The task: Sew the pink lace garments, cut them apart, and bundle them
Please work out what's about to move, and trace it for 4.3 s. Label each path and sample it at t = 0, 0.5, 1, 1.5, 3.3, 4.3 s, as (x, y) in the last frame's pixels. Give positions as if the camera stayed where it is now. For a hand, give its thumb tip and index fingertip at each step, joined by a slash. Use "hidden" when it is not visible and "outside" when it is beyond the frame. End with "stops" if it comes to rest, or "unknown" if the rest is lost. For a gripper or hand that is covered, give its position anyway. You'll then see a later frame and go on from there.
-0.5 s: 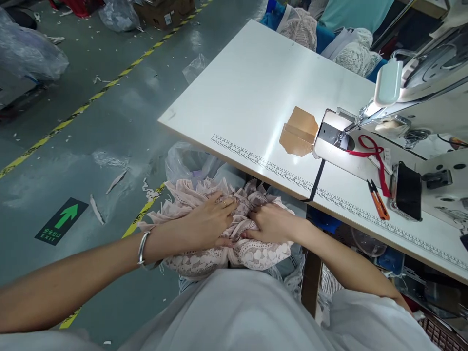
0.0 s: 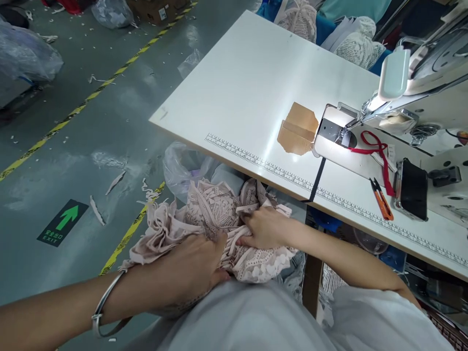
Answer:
stack of pink lace bras: (219, 239) (236, 240) (230, 239) (233, 242) (219, 257) (218, 258)
left hand: (223, 266)/(223, 239) (241, 248)/(220, 243) (225, 218)/(227, 223) (232, 222)/(230, 229) unknown
right hand: (235, 242)/(250, 228) (251, 241)/(266, 236) (246, 229)/(242, 199) (247, 235)/(250, 224) (239, 246)/(228, 209) (241, 244)/(242, 232)

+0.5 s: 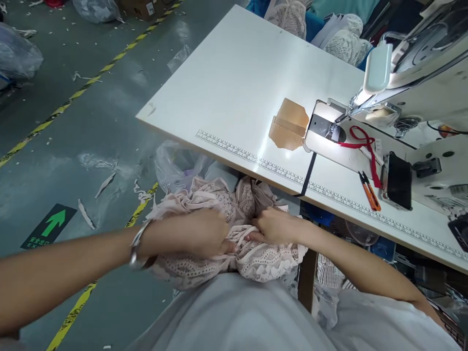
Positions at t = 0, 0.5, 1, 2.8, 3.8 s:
stack of pink lace bras: (230, 237) (225, 237) (228, 239) (213, 255) (213, 257)
left hand: (235, 244)/(214, 241) (219, 216)/(221, 220) (226, 220)/(224, 227) unknown
right hand: (245, 237)/(261, 232) (241, 226)/(236, 197) (242, 232)/(244, 221) (234, 243)/(222, 207) (236, 241)/(237, 229)

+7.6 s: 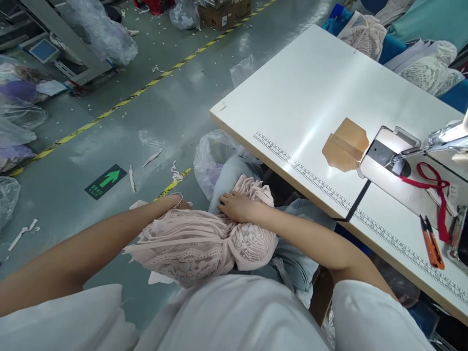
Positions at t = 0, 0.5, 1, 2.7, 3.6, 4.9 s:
stack of pink lace bras: (216, 239) (226, 227) (215, 273) (215, 273) (228, 247) (254, 218)
single pink lace bra: hidden (100, 209) (64, 171) (198, 248) (233, 242) (263, 216)
right hand: (224, 211)/(221, 210) (232, 190)/(233, 187) (142, 190)/(111, 134) (322, 247)/(313, 248) (306, 245)/(299, 245) (461, 209)/(448, 203)

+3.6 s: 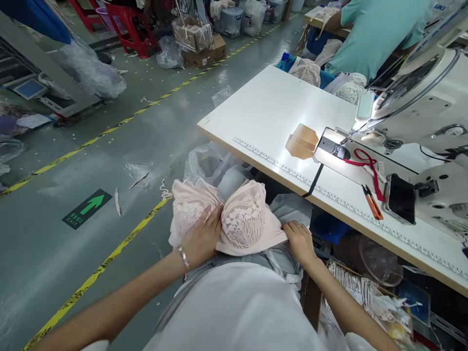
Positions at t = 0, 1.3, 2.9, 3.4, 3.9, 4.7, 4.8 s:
stack of pink lace bras: (219, 224) (238, 197) (208, 219) (211, 215) (214, 210) (225, 198) (226, 197)
single pink lace bra: (223, 219) (245, 196) hidden hidden hidden hidden hidden
red fabric strip: (367, 163) (362, 161) (222, 222) (222, 210) (222, 197) (242, 191) (243, 193)
right hand: (288, 226)/(284, 229) (374, 170)/(367, 168) (235, 236)/(232, 241) unknown

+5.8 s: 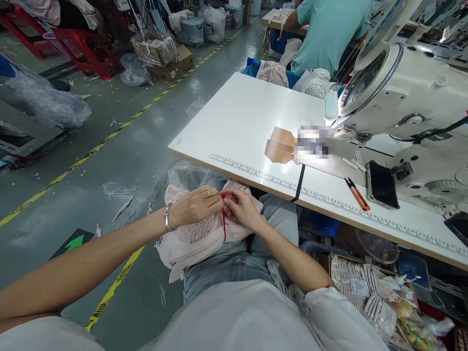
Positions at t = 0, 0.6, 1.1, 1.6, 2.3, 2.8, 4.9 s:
stack of pink lace bras: (211, 226) (210, 224) (210, 224) (210, 224) (210, 224) (210, 224) (212, 135)
red fabric strip: (224, 205) (220, 216) (220, 218) (225, 227) (224, 221) (217, 217) (200, 137)
left hand: (220, 200)/(219, 207) (184, 180)/(186, 185) (203, 176)/(195, 182) (205, 207)/(211, 212) (227, 227)/(217, 228) (210, 207)/(212, 213) unknown
right hand: (225, 199)/(221, 197) (256, 238)/(252, 247) (254, 236)/(248, 249) (244, 251)/(248, 259) (228, 224)/(220, 221) (222, 232)/(225, 231) (255, 2)/(254, 15)

